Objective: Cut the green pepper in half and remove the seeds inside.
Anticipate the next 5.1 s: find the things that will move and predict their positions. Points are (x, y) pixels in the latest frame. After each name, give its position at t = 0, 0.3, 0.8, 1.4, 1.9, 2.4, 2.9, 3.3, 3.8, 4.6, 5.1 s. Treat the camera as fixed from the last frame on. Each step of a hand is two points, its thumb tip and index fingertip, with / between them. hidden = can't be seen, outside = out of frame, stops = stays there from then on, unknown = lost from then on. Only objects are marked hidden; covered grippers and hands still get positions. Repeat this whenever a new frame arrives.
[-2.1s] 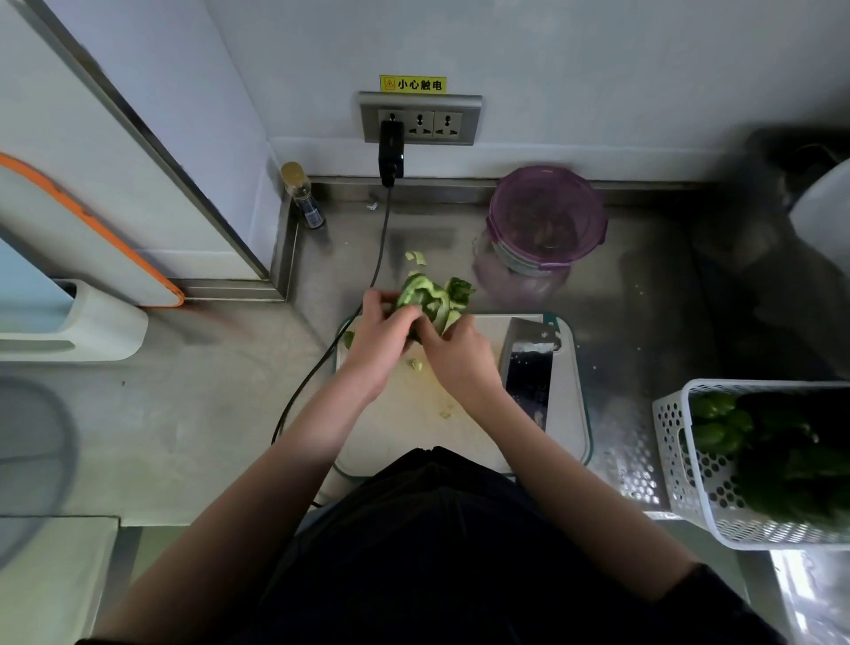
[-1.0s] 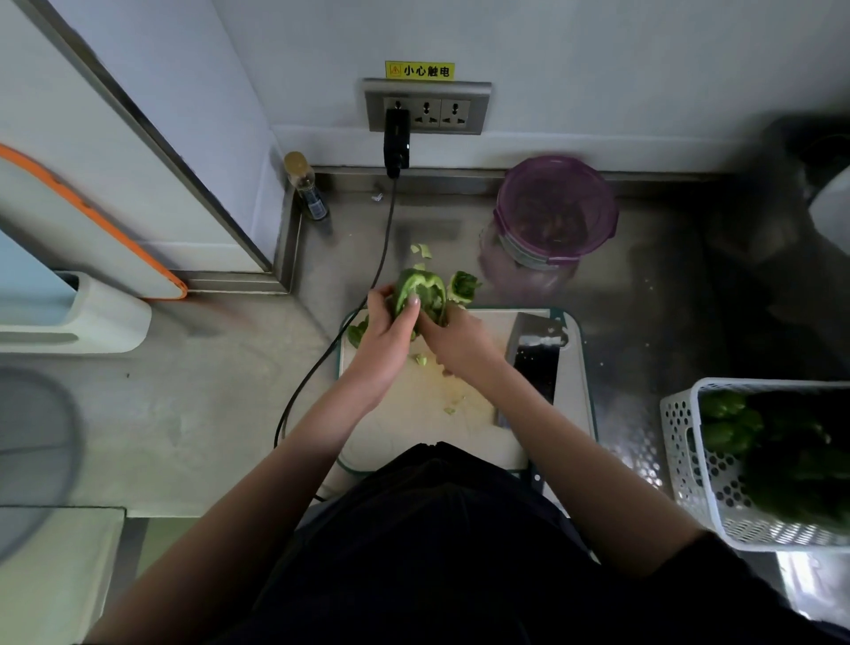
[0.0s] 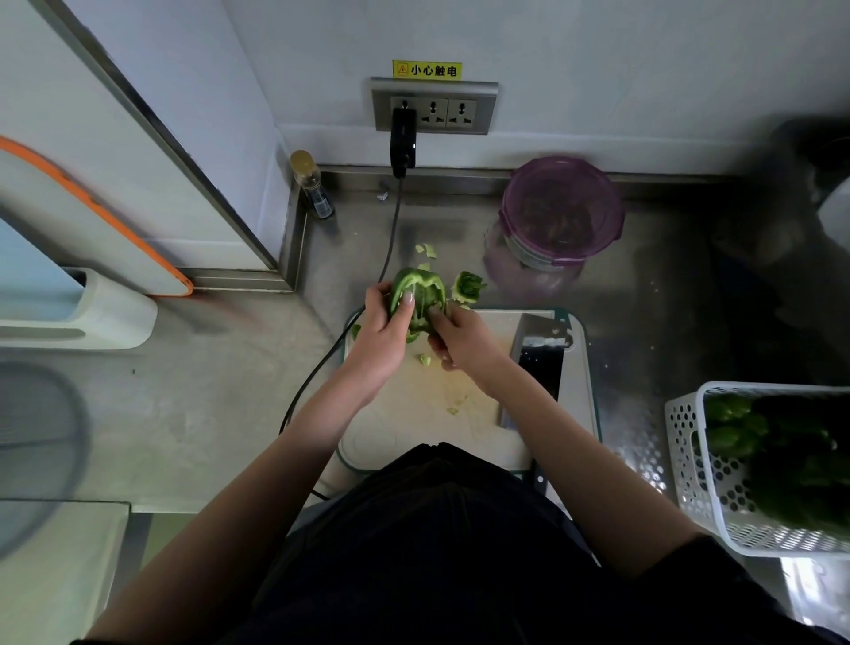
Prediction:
green pepper half: (418, 298) (402, 316) (407, 325) (411, 322) (399, 312) (397, 299) (420, 305) (416, 309) (441, 291) (452, 237) (466, 246)
left hand: (408, 290)/(405, 288) (387, 302)/(390, 300) (414, 308)/(396, 310) (411, 297)/(403, 306) (401, 300)/(384, 289) (401, 292)/(392, 278) (403, 315)/(417, 277) (400, 309)/(413, 280) (427, 298)/(434, 262) (429, 205)/(449, 228) (439, 214)/(461, 242)
right hand: (430, 308)/(432, 331) (431, 326)/(437, 344) (428, 316)/(435, 323) (454, 294)/(444, 325) (442, 347)/(437, 352) (444, 282)/(431, 278) (428, 330)/(429, 333) (440, 324)/(439, 337) (430, 260)/(419, 279) (454, 237)/(472, 180) (445, 260)/(478, 197)

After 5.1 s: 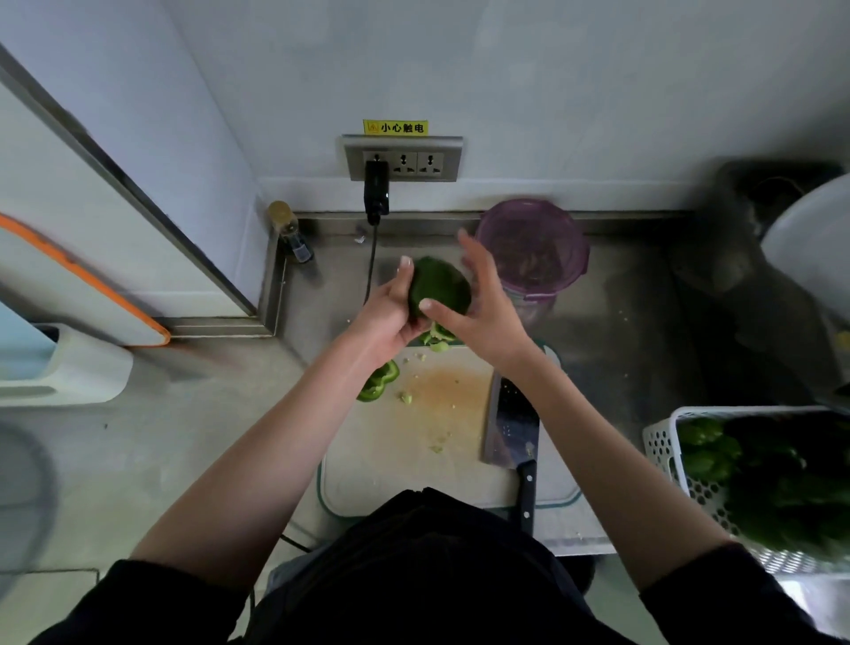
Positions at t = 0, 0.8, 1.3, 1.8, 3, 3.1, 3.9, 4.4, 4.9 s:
green pepper half: (438, 289) (446, 283) (442, 284) (450, 311) (434, 338) (446, 344) (446, 395) stops
green pepper half: (377, 380) (377, 380) (377, 380) (377, 380) (377, 380) (377, 380) (419, 344) (452, 261) (469, 244)
left hand: (412, 258)/(435, 283) (460, 330)/(446, 265) (454, 316)/(426, 266) (451, 336)/(434, 279) (406, 373)/(445, 304) (380, 357)/(412, 306) (405, 341)/(400, 316) (448, 320)/(445, 229) (443, 256)/(448, 257)
right hand: (419, 303)/(448, 241) (449, 282)/(454, 250) (462, 264)/(474, 209) (445, 324)/(450, 269) (453, 327)/(450, 308) (466, 332)/(466, 313) (447, 308)/(402, 340) (437, 302)/(451, 222) (445, 280)/(464, 214)

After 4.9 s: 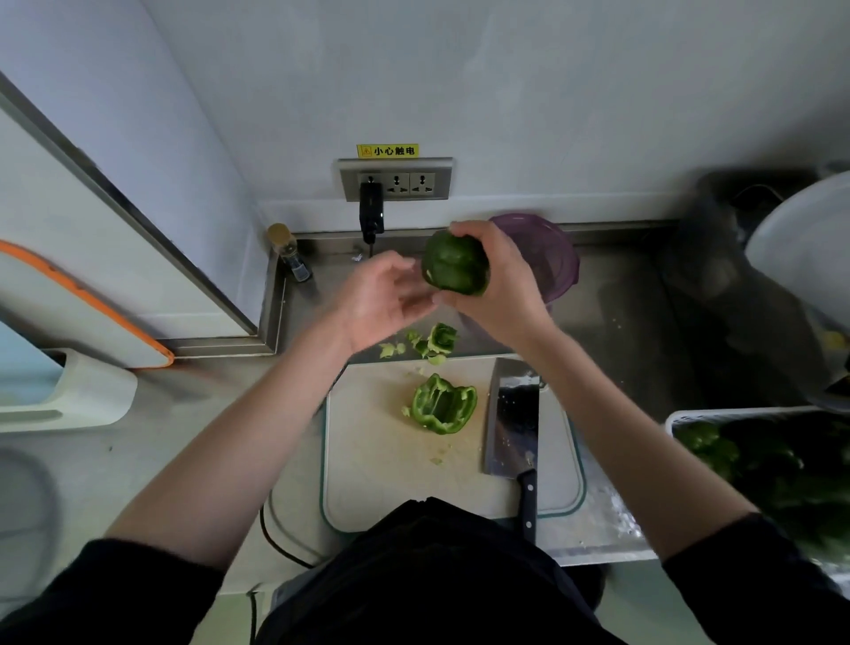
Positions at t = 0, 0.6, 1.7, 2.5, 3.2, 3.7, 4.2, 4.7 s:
green pepper half: (456, 262) (436, 300) (442, 319) (434, 322) (427, 328) stops
left hand: (435, 273)/(441, 274) (415, 275)/(438, 291) (428, 285)/(439, 306) (410, 281)/(443, 308) (398, 285)/(417, 313) (406, 293)/(427, 317) (402, 294)/(422, 320) (407, 297)/(420, 320)
right hand: (438, 296)/(454, 233) (429, 301)/(456, 238) (456, 292)/(459, 307) (420, 323)/(445, 263) (428, 316)/(437, 319) (417, 333)/(427, 281) (427, 327)/(451, 275) (454, 302)/(460, 275)

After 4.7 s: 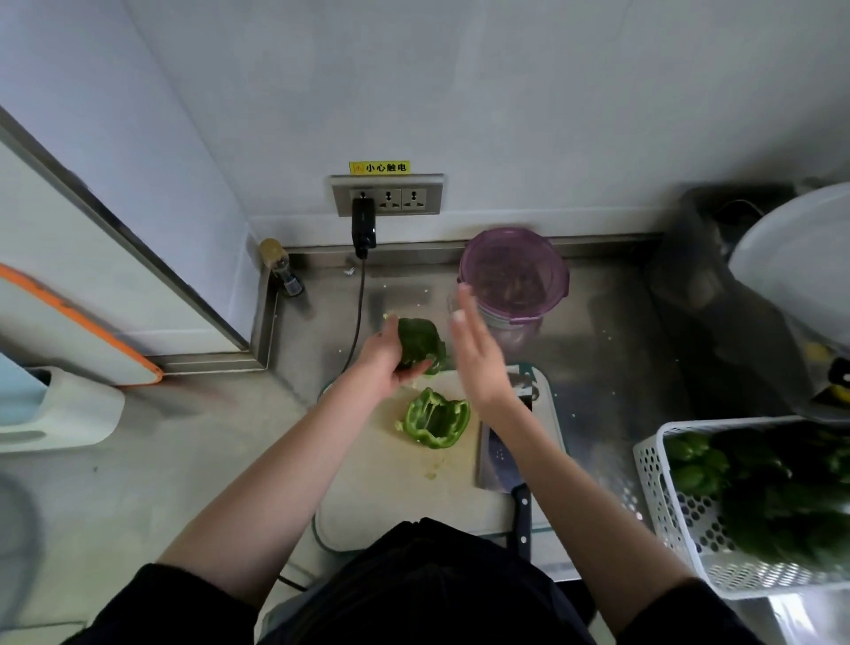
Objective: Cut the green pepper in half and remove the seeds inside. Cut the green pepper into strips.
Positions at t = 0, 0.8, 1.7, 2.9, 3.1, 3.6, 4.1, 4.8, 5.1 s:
green pepper half: (436, 419) (435, 418) (423, 459) (454, 447) (399, 426) (326, 424) (328, 415) (343, 418) (333, 424)
green pepper half: (420, 344) (377, 416) (355, 478) (403, 513) (358, 505) (302, 513) (307, 500) (314, 501) (304, 512)
cleaver with black handle: (503, 448) (503, 448) (491, 421) (514, 453) (483, 451) (432, 410) (424, 473) (426, 416) (430, 386)
green pepper stem core: hidden (433, 355) (433, 355) (433, 355) (433, 355) (431, 355) (448, 321) stops
left hand: (399, 310)/(412, 333) (370, 423)/(378, 388) (395, 445)/(402, 422) (441, 455)/(441, 406) (393, 440)/(385, 416) (322, 443)/(313, 424) (324, 430)/(316, 410) (335, 436)/(326, 414) (326, 443)/(320, 412)
right hand: (446, 316)/(453, 289) (437, 407)/(447, 396) (501, 430)/(523, 428) (555, 480)/(559, 499) (539, 469)/(542, 480) (482, 398)/(484, 399) (482, 458)/(497, 466) (483, 416)/(488, 425) (484, 383)/(487, 387)

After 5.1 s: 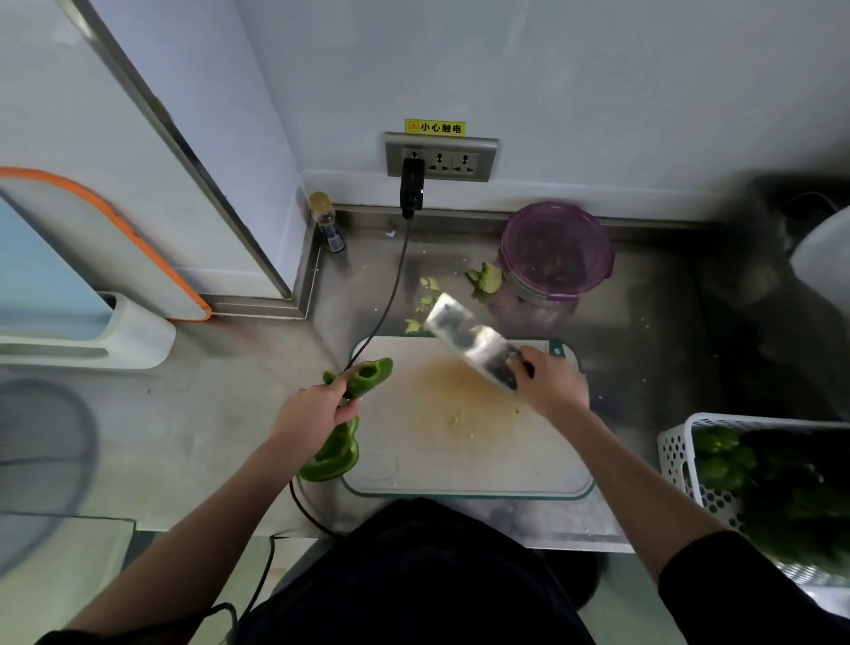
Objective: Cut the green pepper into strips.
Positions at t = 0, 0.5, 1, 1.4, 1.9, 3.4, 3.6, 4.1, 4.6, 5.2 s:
green pepper half: (365, 376) (370, 388) (385, 386) (408, 390) (420, 390) (440, 401) (436, 403) (436, 403) (431, 378) (420, 365)
green pepper half: (332, 452) (338, 465) (354, 465) (373, 469) (383, 468) (379, 450) (374, 452) (390, 416) (379, 400) (465, 413)
cleaver with black handle: (471, 340) (486, 346) (499, 393) (522, 382) (511, 374) (526, 397) (521, 398) (524, 393) stops
left hand: (357, 392)/(354, 364) (363, 404)/(361, 369) (378, 404)/(369, 379) (398, 408)/(393, 374) (412, 406)/(406, 371) (415, 412)/(447, 354) (411, 414)/(420, 351) (397, 380)/(390, 384) (375, 377)/(372, 375) (457, 393)/(450, 388)
right hand: (515, 355)/(517, 359) (527, 368)/(530, 367) (533, 425)/(529, 430) (546, 421)/(543, 440) (542, 410)/(539, 422) (544, 426)/(557, 419) (541, 437)/(556, 425) (543, 424)/(561, 424) (461, 384)/(459, 377) (533, 422)/(581, 418)

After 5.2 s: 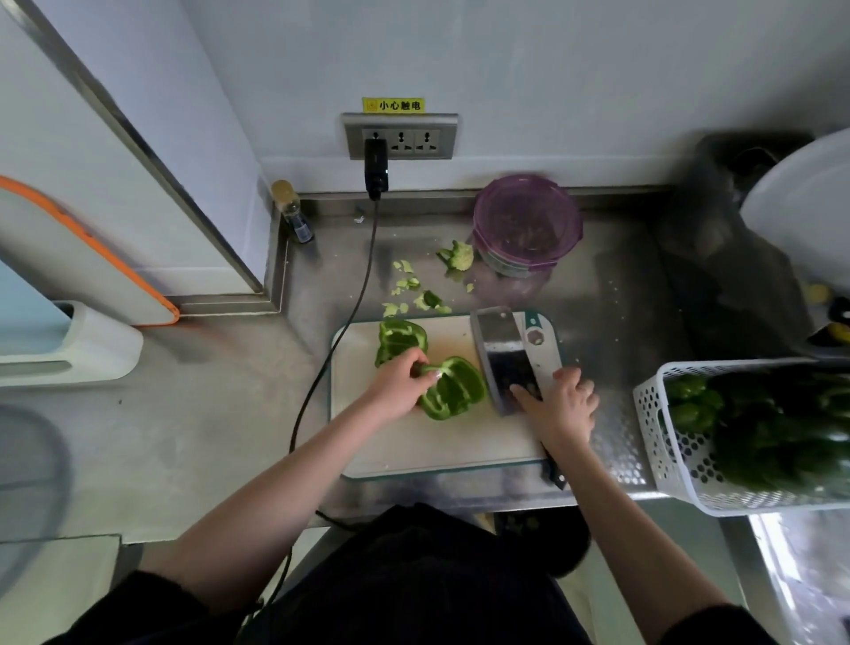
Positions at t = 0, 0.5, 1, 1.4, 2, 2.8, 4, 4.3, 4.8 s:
green pepper half: (449, 387) (475, 385) (472, 389) (473, 383) (469, 382) (468, 375) (472, 383) (472, 382) (469, 376)
left hand: (439, 369)/(432, 365) (468, 408)/(459, 348) (447, 424)/(455, 380) (434, 413)/(457, 395) (436, 418)/(450, 403) (433, 421)/(448, 411) (464, 398)/(477, 397) (462, 399)/(473, 397) (462, 405)/(470, 398)
right hand: (516, 390)/(560, 381) (509, 393)/(532, 385) (521, 394)/(521, 395) (512, 396)/(516, 401) (508, 408)/(512, 416) (495, 428)/(497, 427) (500, 411)/(500, 430) (497, 414)/(498, 428) (495, 411)/(493, 417)

